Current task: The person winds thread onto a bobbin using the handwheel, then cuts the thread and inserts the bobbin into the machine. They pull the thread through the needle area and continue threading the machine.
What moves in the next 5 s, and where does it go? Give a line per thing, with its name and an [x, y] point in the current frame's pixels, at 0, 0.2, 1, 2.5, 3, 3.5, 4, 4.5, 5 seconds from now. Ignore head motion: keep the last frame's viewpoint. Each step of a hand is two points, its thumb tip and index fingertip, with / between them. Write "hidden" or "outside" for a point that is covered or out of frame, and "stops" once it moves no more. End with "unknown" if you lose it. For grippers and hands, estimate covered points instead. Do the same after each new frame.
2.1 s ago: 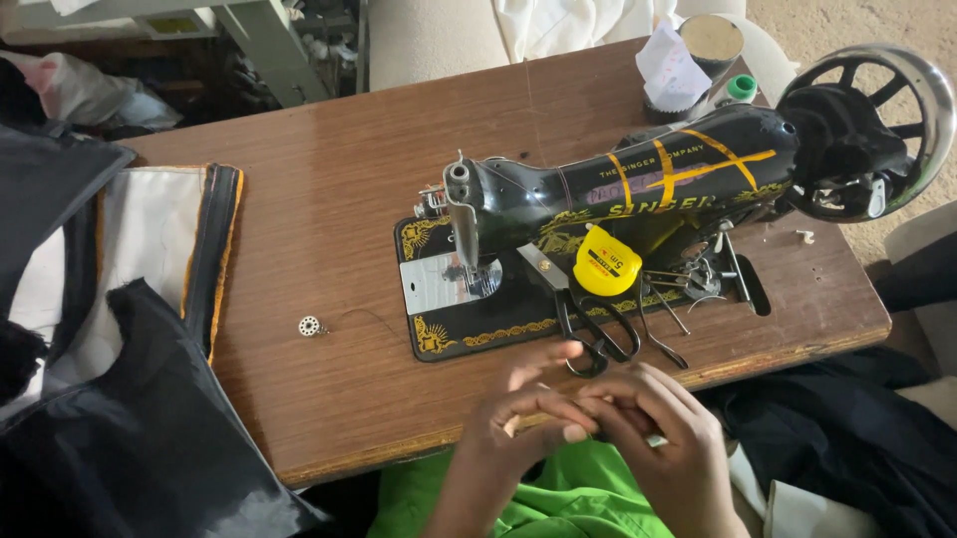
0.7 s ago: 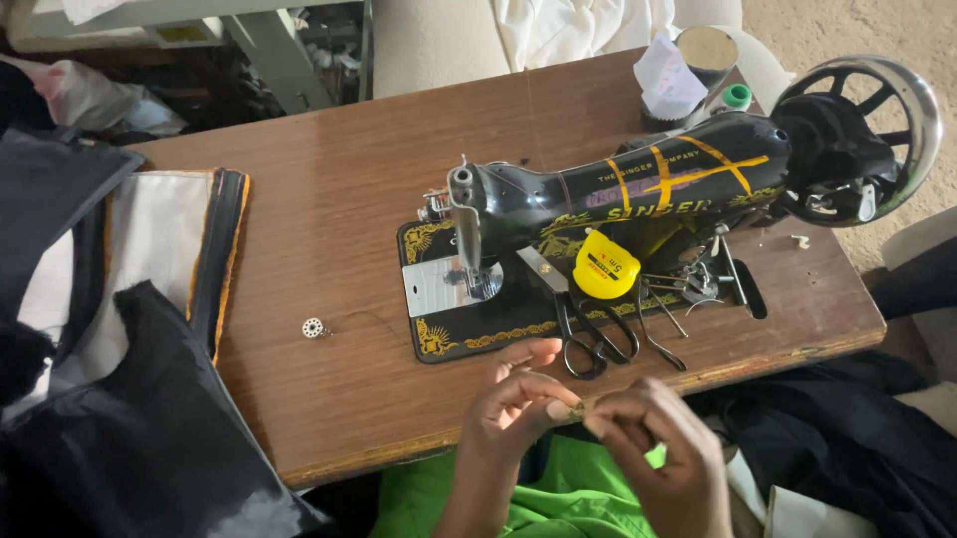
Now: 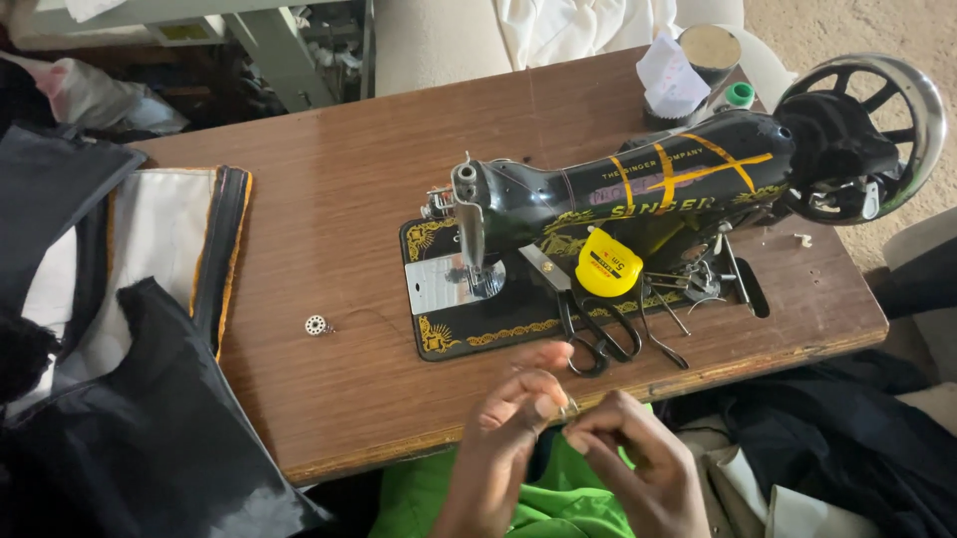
small metal bobbin: [570, 409] [590, 415] hidden [576, 405] [558, 383] [553, 379] [564, 386] [574, 382] [588, 381]
thin metal rod: [670, 311] [670, 311] [670, 311] [670, 311] [670, 311] [670, 311] [658, 303] [684, 309] [637, 391]
left hand: [551, 400]/[563, 408] [576, 418]/[582, 422] [582, 403]/[591, 415] [567, 396]/[572, 408] [546, 376]/[551, 380] [541, 371]/[547, 375] [551, 370]/[557, 378] [562, 373]/[571, 377] [568, 368]/[581, 369]
right hand: [574, 438]/[574, 449] [596, 400]/[593, 402] [585, 423]/[582, 430] [616, 411]/[612, 417] unknown

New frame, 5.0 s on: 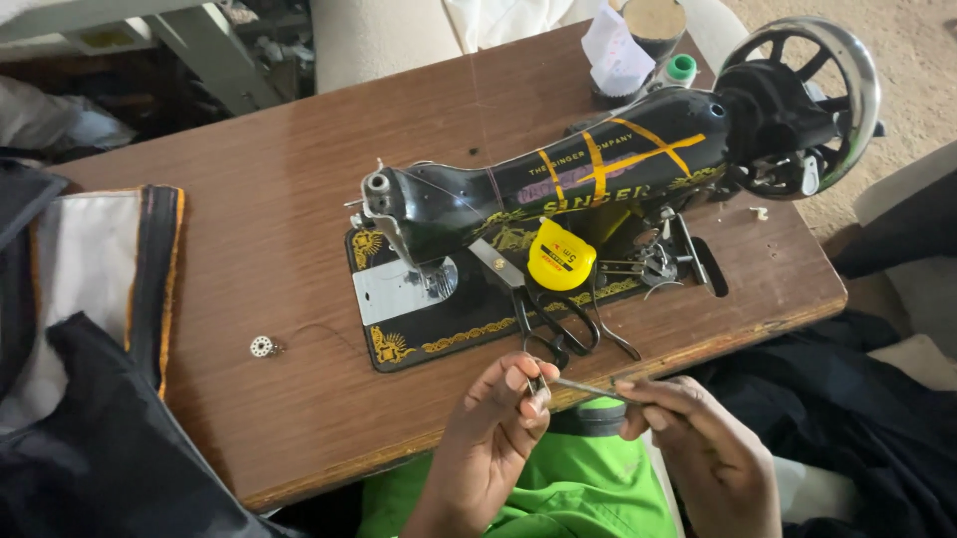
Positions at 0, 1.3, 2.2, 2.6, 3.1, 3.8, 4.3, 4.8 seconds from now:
small metal bobbin: [537, 386] [635, 369] [773, 222] [779, 218] stops
thin metal rod: [591, 390] [611, 363] [763, 220] [770, 218] [771, 210] stops
left hand: [515, 375]/[530, 373] [617, 380]/[630, 353] [741, 323]/[745, 333] [738, 326]/[742, 343] stops
right hand: [650, 414]/[621, 388] [669, 375]/[643, 377] [805, 222]/[786, 231] [816, 215]/[794, 222] stops

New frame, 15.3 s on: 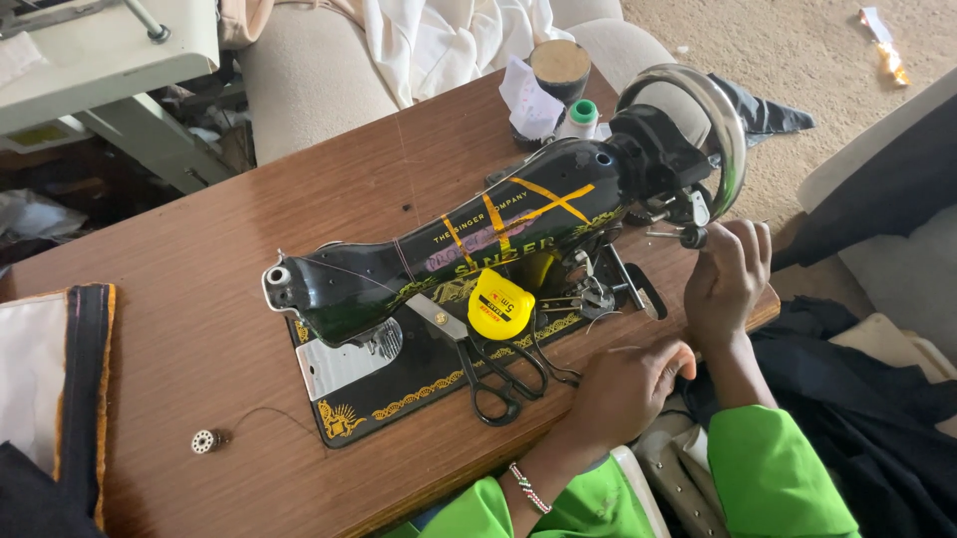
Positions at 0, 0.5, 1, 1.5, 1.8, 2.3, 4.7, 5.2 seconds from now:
small metal bobbin: [692, 236] [695, 236] [581, 368] [465, 438] [367, 453] [375, 459] [303, 473] [320, 465]
thin metal rod: [679, 235] [681, 237] [543, 389] [420, 458] [474, 406] [587, 305] [558, 324] [558, 324]
left hand: [680, 360]/[685, 372] [681, 358]/[687, 371] [506, 407]/[513, 371] [448, 466]/[443, 435] [371, 473]/[380, 445] [374, 479]/[374, 454] [327, 465]/[292, 459] [338, 462]/[303, 452]
right hand: [721, 233]/[702, 245] [720, 237]/[703, 243] [614, 352]/[579, 340] [501, 427]/[483, 409] [541, 402]/[523, 381] [617, 311]/[602, 301] unknown

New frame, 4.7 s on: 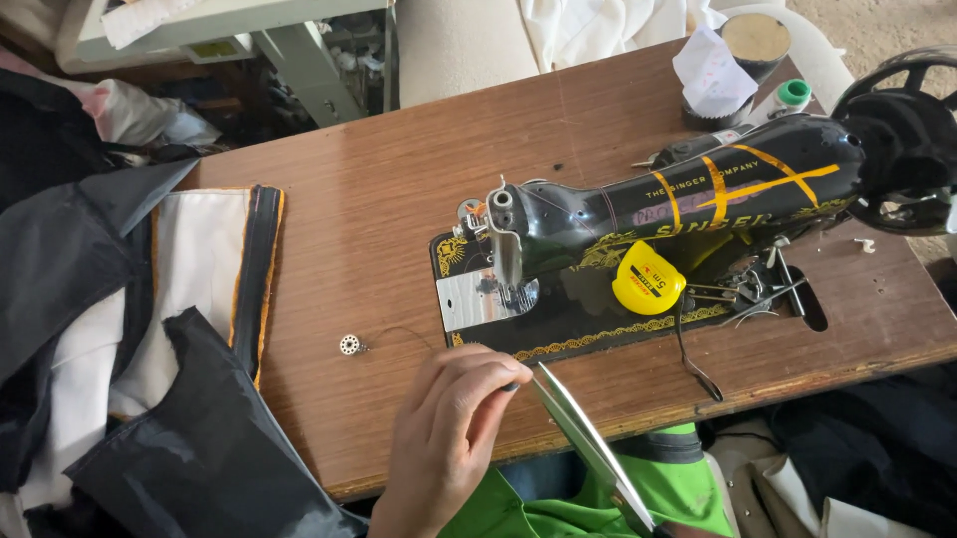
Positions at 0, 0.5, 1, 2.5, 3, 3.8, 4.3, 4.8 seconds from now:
small metal bobbin: [511, 384] [519, 383] [484, 358] [620, 460] [635, 487] [646, 481] [678, 448] [673, 436]
black-handled scissors: hidden hidden [660, 462] [627, 323] stops
left hand: [524, 384]/[515, 368] [523, 385]/[519, 365] [491, 361]/[479, 331] [625, 469]/[616, 454] [636, 510]/[633, 456] outside/[621, 437] outside/[675, 455] [603, 489]/[651, 443]

